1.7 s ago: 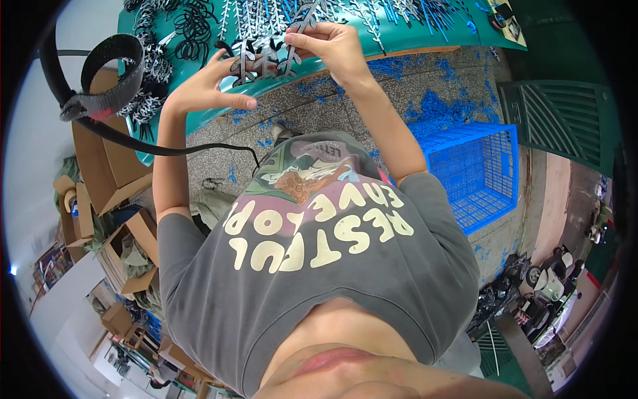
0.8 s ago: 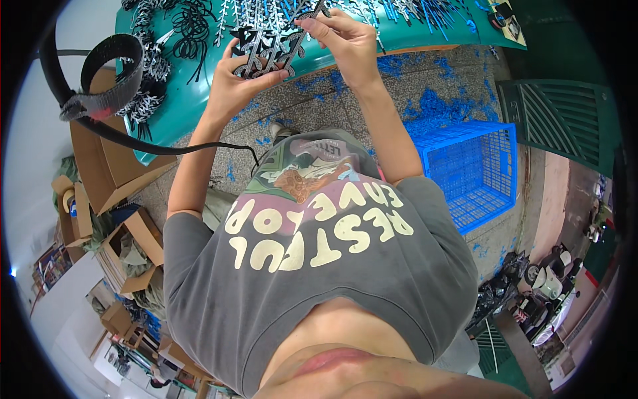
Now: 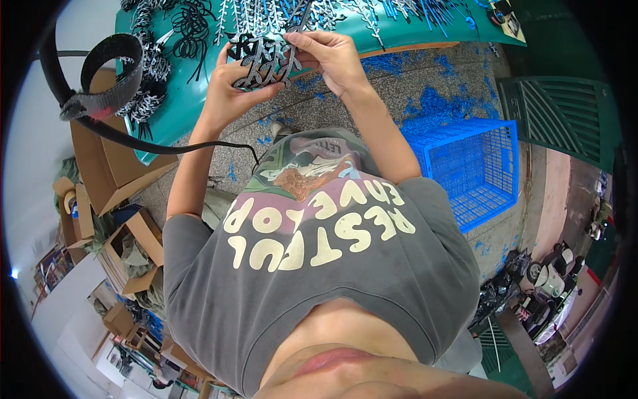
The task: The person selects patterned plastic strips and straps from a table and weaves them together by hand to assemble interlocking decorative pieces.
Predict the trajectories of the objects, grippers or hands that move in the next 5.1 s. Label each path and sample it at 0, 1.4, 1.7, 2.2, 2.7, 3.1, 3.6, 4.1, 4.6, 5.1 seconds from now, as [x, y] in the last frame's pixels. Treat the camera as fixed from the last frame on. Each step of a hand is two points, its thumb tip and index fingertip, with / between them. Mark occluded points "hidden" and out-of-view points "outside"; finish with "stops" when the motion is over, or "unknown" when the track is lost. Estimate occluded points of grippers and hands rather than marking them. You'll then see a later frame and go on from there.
coiled silver leaf decorative piece: [264, 61] [262, 57] [260, 58] [262, 61] [262, 61] [244, 39] hidden hidden hidden hidden
left hand: [278, 90]/[274, 77] [284, 83]/[276, 71] [282, 86]/[276, 73] [279, 90]/[278, 75] [281, 89]/[277, 77] [256, 57]/[255, 52] unknown
right hand: [293, 39]/[289, 40] [317, 19]/[319, 21] [316, 19]/[316, 21] [308, 23]/[305, 22] [306, 26]/outside outside/[285, 4] [332, 4]/[325, 10] outside outside outside

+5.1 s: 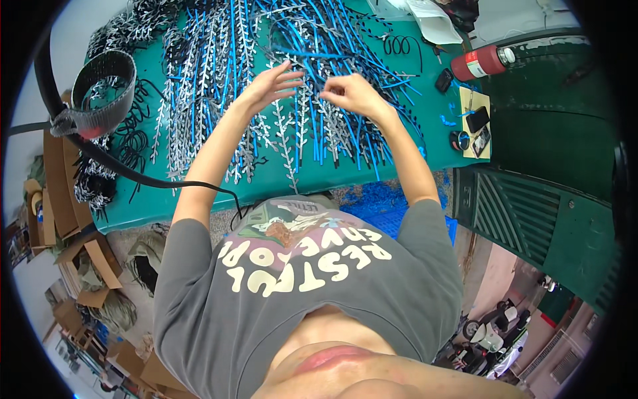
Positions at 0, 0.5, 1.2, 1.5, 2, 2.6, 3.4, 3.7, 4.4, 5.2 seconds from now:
silver and black leaf-patterned strip: [317, 57] [302, 64] [338, 64] [333, 59] [225, 161] [251, 170] [248, 162] [249, 159] [226, 151] [275, 133]
blue backing film strip: [317, 56] [297, 63] [338, 64] [324, 56] [220, 163] [270, 161] [260, 158] [263, 155] [268, 131] [360, 111]
left hand: [286, 62]/[294, 68] [285, 69]/[282, 68] [264, 43]/[266, 42] [208, 46]/[214, 43] [189, 176]/[191, 172] [182, 193]/[186, 187] [190, 187]/[195, 181] [183, 183]/[190, 176] [160, 181]/[166, 172] [148, 183]/[153, 176]
right hand: [323, 97]/[328, 94] [335, 81]/[341, 65] [404, 98]/[404, 96] [430, 100]/[432, 102] [234, 142]/[233, 127] [204, 184]/[205, 177] [196, 190]/[196, 185] [194, 183]/[194, 179] [321, 104]/[312, 111] [378, 76]/[389, 78]

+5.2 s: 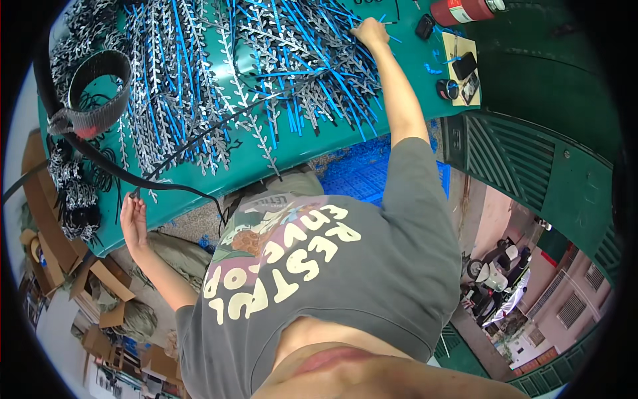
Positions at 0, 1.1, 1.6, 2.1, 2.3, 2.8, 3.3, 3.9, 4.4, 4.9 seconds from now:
silver and black leaf-patterned strip: [244, 110] [187, 173] [176, 194] [170, 262] [157, 284] [170, 272] [215, 237] [205, 250] [188, 261] [191, 273]
blue backing film strip: [334, 68] [253, 148] [247, 159] hidden hidden hidden hidden hidden hidden hidden
left hand: [127, 202]/[130, 192] [97, 239]/[96, 225] [98, 256]/[96, 244] [99, 339]/[92, 330] [132, 309]/[132, 300] [162, 284]/[160, 275] [107, 148]/[104, 146] [41, 160]/[41, 152] [52, 140]/[53, 127] [36, 162]/[29, 155]
right hand: [349, 29]/[361, 29] [257, 160]/[270, 148] [235, 147]/[240, 145] [375, 168]/[381, 165] [307, 191]/[307, 178] [177, 271]/[171, 269] [223, 240]/[223, 237] [214, 249]/[217, 246] [199, 260]/[201, 255] [195, 266]/[196, 261]

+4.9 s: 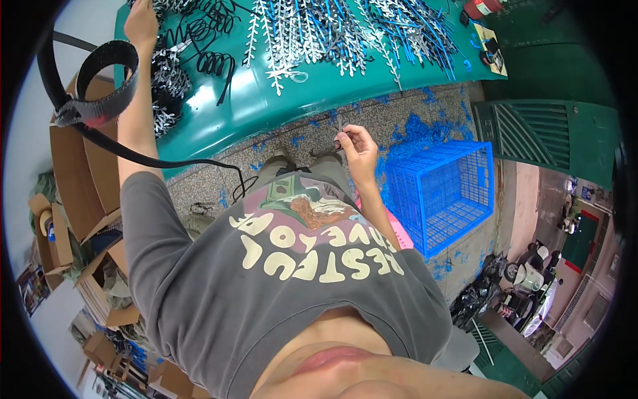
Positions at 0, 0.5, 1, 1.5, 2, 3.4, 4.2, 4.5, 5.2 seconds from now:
silver and black leaf-patterned strip: [327, 152] [319, 138] [331, 124] [304, 134] [258, 128] [263, 120] [262, 128] [277, 119] [320, 138]
black spiral strap: hidden [284, 141] [314, 133] [276, 109] [234, 115] [239, 116] [251, 120] [271, 118] [312, 141]
small silver scissors: [295, 76] [295, 76] [295, 76] [295, 76] [292, 72] [311, 73] [303, 76] [308, 96] [318, 100]
left hand: [153, 3]/outside [303, 110]/[306, 116] [313, 105]/[316, 96] [288, 120]/[290, 113] [257, 134]/[258, 126] [261, 128]/[258, 122] [246, 118]/[247, 114] [266, 113]/[268, 108] [312, 138]/[312, 135]
right hand: [341, 135]/[342, 130] [323, 120]/[322, 118] [330, 115]/[328, 111] [318, 121]/[308, 115] [301, 71]/[299, 69] [308, 81]/[316, 70] [318, 74]/[317, 75] [305, 79]/[307, 75] [328, 144]/[328, 141]

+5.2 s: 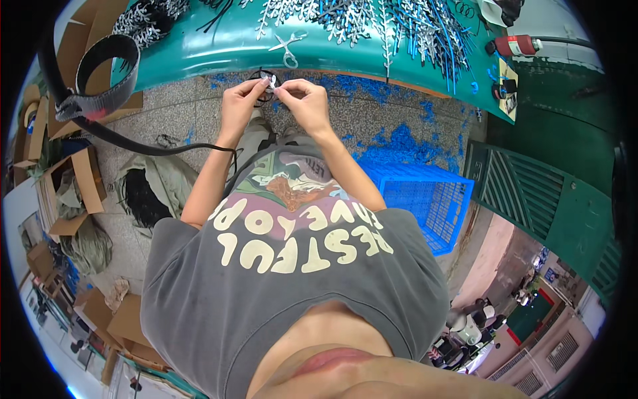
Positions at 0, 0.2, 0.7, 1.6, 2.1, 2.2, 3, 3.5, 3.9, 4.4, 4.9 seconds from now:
silver and black leaf-patterned strip: [273, 85] [280, 95] [292, 95] [256, 82] [250, 92] [249, 93] [280, 74] [274, 72] [266, 61] [266, 57] [258, 64]
black spiral strap: [263, 86] [274, 95] [272, 76] [267, 48] [267, 52] [266, 52] [257, 53] [239, 57] [242, 55] [251, 59] [253, 68]
left hand: [265, 82]/[268, 82] [270, 94]/[273, 93] [254, 82]/[253, 69] [239, 58]/[251, 62] [235, 102]/[246, 82] [235, 102]/[245, 83] [254, 54]/[252, 57] [231, 35]/[229, 44] [221, 31]/[224, 37] [204, 34]/[216, 38] [196, 43]/[215, 45]
right hand: [278, 93]/[280, 91] [290, 100]/[290, 100] [300, 104]/[301, 100] [271, 92]/[281, 87] [272, 107]/[279, 100] [273, 105]/[281, 99] [260, 93]/[281, 60] [281, 74]/[279, 67] [280, 77]/[289, 72] [288, 63]/[298, 56] [280, 69]/[290, 58]

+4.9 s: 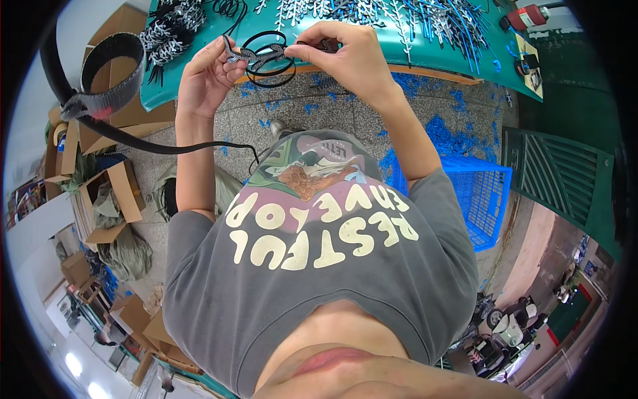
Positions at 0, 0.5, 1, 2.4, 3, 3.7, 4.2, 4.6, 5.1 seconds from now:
silver and black leaf-patterned strip: [271, 54] [271, 73] [292, 69] [283, 80] [292, 64] [293, 68] [280, 78] [272, 73] [279, 71]
black spiral strap: [268, 60] [275, 91] [277, 95] [284, 99] [287, 84] [286, 100] [283, 108] [284, 104] [283, 103]
left hand: [211, 43]/[229, 43] [234, 47]/[250, 47] [272, 71]/[266, 69] [256, 86]/[263, 81] [275, 69]/[275, 64] [264, 84]/[268, 80] [259, 90]/[264, 85] [256, 77]/[266, 69] [256, 83]/[261, 80]
right hand: [292, 55]/[300, 44] [288, 74]/[288, 66] [301, 54]/[293, 59] [306, 84]/[299, 80] [318, 46]/[313, 43] [332, 66]/[334, 62] [304, 76]/[299, 60] [290, 77]/[290, 74] [305, 57]/[296, 62]

